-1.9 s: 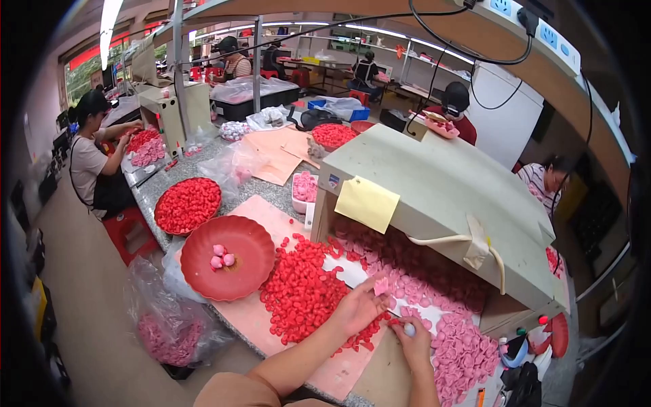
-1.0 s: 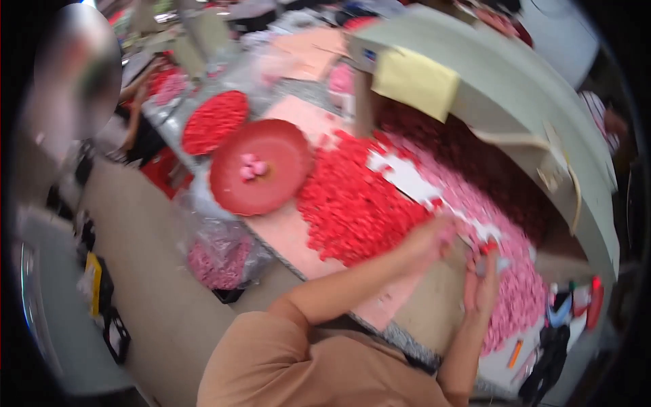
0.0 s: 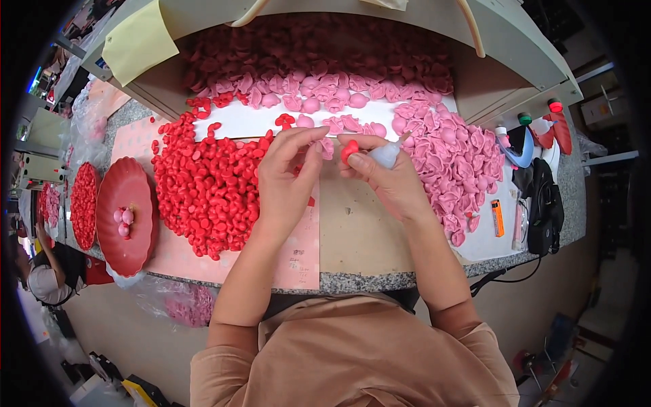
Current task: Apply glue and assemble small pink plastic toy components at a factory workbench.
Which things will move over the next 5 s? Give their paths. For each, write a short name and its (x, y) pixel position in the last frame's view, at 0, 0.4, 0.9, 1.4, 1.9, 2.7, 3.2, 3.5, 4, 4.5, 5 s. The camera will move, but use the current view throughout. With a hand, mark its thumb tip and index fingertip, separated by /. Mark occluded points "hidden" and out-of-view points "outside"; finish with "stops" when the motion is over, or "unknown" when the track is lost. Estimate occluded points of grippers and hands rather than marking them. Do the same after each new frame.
small translucent glue bottle: (386, 155) (382, 152) (376, 153) (370, 161) (370, 166) (365, 167) (371, 151) (393, 146) (372, 153) (365, 171) (382, 159)
pink plastic toy half-shell: (325, 148) (333, 143) (336, 144) (335, 150) (337, 154) (335, 157) (340, 143) (367, 136) (345, 139) (312, 134) (324, 144)
red plastic toy feet piece: (350, 152) (349, 149) (347, 150) (344, 155) (347, 157) (343, 161) (351, 145) (349, 147) (344, 150) (304, 144) (311, 145)
left hand: (317, 149)/(317, 131) (329, 152)/(330, 129) (330, 150)/(333, 139) (325, 154)/(337, 144) (325, 154)/(341, 147) (325, 154)/(339, 150) (247, 169)/(267, 119) outside (336, 165)/(331, 119) (291, 134)/(302, 114) (302, 140)/(322, 129)
right hand: (353, 156)/(344, 138) (351, 153)/(342, 141) (346, 156)/(335, 145) (342, 160)/(331, 154) (341, 163)/(331, 153) (336, 170)/(333, 159) (344, 150)/(339, 147) (365, 138)/(367, 138) (354, 143)/(350, 141) (347, 160)/(336, 164) (361, 162)/(368, 151)

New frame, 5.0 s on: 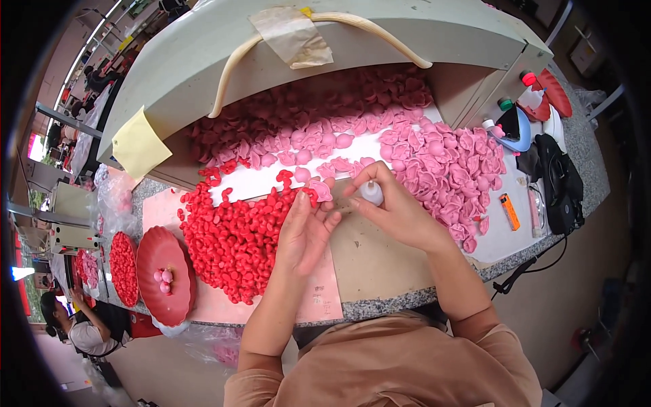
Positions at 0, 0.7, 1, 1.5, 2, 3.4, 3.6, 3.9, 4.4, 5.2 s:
small translucent glue bottle: (371, 193) (396, 166) (381, 179) (376, 184) (375, 186) (376, 188) stops
pink plastic toy half-shell: (320, 191) (328, 198) (330, 201) (332, 202) (332, 202) (331, 202) (332, 203) (331, 203) (330, 201) (331, 196)
red plastic toy feet piece: (309, 195) (316, 197) stops
left hand: (299, 194)/(316, 178) (305, 196)/(324, 182) (308, 196)/(326, 185) (311, 195)/(328, 189) (312, 196)/(328, 187) (308, 196)/(328, 188) (311, 198)/(330, 188) (311, 197)/(329, 188) (309, 197)/(328, 189) (312, 198)/(324, 183)
right hand: (352, 202)/(357, 190) (391, 164)/(391, 161) (370, 181)/(380, 174) (363, 188)/(374, 181) (360, 192)/(372, 182) (359, 195)/(370, 182) (358, 198)/(371, 183) stops

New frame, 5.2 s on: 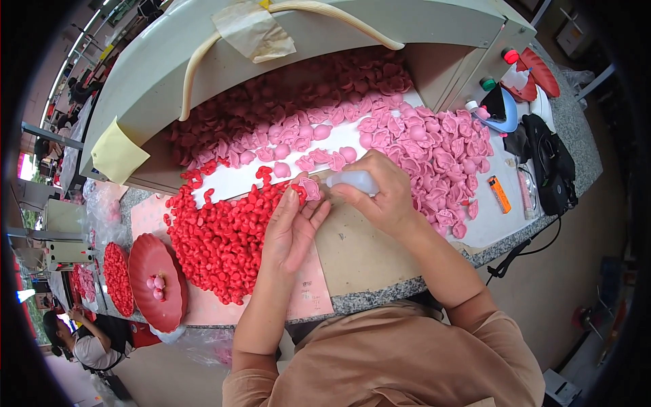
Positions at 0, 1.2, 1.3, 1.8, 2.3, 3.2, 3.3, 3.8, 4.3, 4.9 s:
pink plastic toy half-shell: (310, 189) (303, 183) (301, 183) (301, 181) (299, 180) (298, 180) (298, 181) (299, 180) (297, 178) (305, 186)
left hand: (291, 192)/(303, 177) (296, 197)/(295, 169) (295, 198)/(293, 169) (297, 198)/(292, 168) (297, 197)/(291, 169) (296, 196)/(290, 168) (296, 197)/(290, 169) (297, 197)/(290, 170) (294, 193)/(288, 167) (286, 193)/(296, 170)

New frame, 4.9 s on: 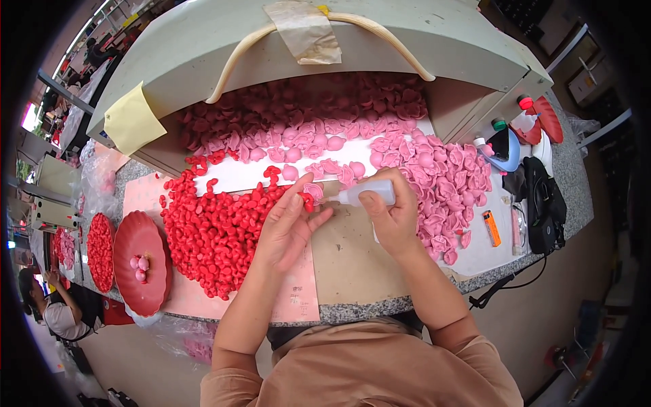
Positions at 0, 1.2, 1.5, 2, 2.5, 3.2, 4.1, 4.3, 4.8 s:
small translucent glue bottle: (368, 193) (406, 198) (345, 223) (355, 214) (344, 210) (348, 194) (350, 217) (353, 219) (356, 208)
pink plastic toy half-shell: (313, 192) (296, 187) (281, 177) (276, 174) (272, 170) (291, 182) (316, 204) (317, 207) (322, 210)
red plastic toy feet piece: (307, 201) (288, 195) (273, 186) (273, 181) (264, 172) (280, 187) (307, 204) (307, 208) (309, 210)
pink plastic toy half-shell: hidden hidden (328, 214) hidden hidden (314, 189) (318, 199) (320, 202) (325, 205)
left hand: (295, 196)/(306, 175) (268, 190)/(288, 167) (256, 184)/(274, 161) (261, 178)/(270, 169) (252, 172)/(259, 160) (268, 185)/(281, 168) (300, 201)/(308, 184) (300, 205)/(309, 188) (315, 220)/(315, 197)
right hand: (360, 196)/(370, 188) (405, 205)/(402, 190) (346, 225)/(337, 213) (341, 219)/(347, 206) (335, 219)/(336, 202) (319, 204)/(315, 179) (322, 214)/(318, 190) (324, 218)/(320, 193) (328, 221)/(324, 191)

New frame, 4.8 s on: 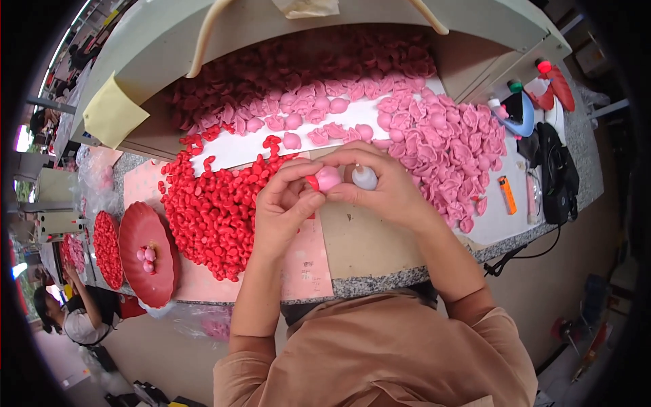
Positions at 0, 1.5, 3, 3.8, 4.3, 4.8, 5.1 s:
small translucent glue bottle: (364, 178) (385, 176) (360, 184) (362, 199) (365, 177) stops
pink plastic toy half-shell: (327, 182) (353, 172) (319, 178) (323, 194) (322, 175) (325, 181) (329, 183)
red plastic toy feet piece: (312, 183) hidden (324, 171) (327, 189) (314, 167) (316, 176) (320, 177)
pink plastic toy half-shell: (330, 177) (353, 167) (324, 181) (325, 197) (326, 173) (329, 181) (334, 182)
left hand: (320, 194)/(318, 169) (345, 193)/(342, 166) (313, 186)/(313, 161) (314, 202)/(310, 174) (314, 187)/(308, 157) (327, 190)/(319, 165) (329, 193)/(324, 169)
right hand: (334, 194)/(328, 161) (364, 187)/(360, 156) (325, 191)/(325, 163) (326, 208)/(326, 174) (329, 186)/(329, 164) (336, 183)/(336, 168) (339, 185)/(338, 171)

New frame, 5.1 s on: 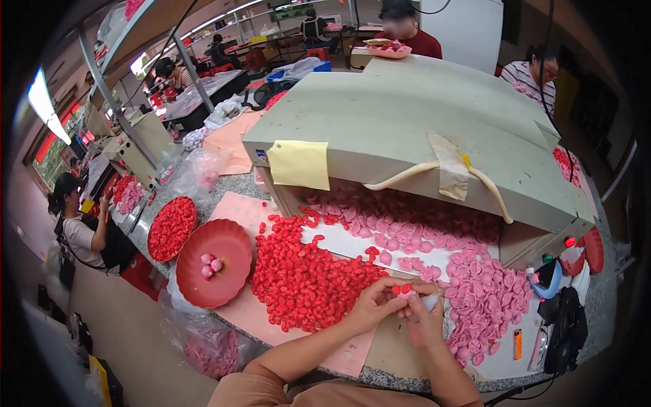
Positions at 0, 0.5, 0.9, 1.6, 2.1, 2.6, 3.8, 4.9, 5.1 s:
red plastic toy feet piece: (401, 289) (394, 294) (400, 299) (403, 292) (409, 278) (394, 283) (412, 298) hidden hidden
left hand: (402, 302)/(406, 285) (398, 305)/(401, 286) (401, 310)/(403, 292) (403, 306)/(399, 282) (399, 294)/(403, 275) (393, 292)/(399, 276) (390, 301)/(394, 292) (391, 294)/(398, 288) (390, 294)/(397, 289)
right hand: (411, 299)/(414, 290) (410, 301)/(412, 293) (413, 307)/(414, 299) (409, 298)/(407, 280) (413, 293)/(413, 277) (401, 302)/(414, 283) (398, 308)/(409, 290) (407, 304)/(415, 299) (408, 304)/(416, 299)

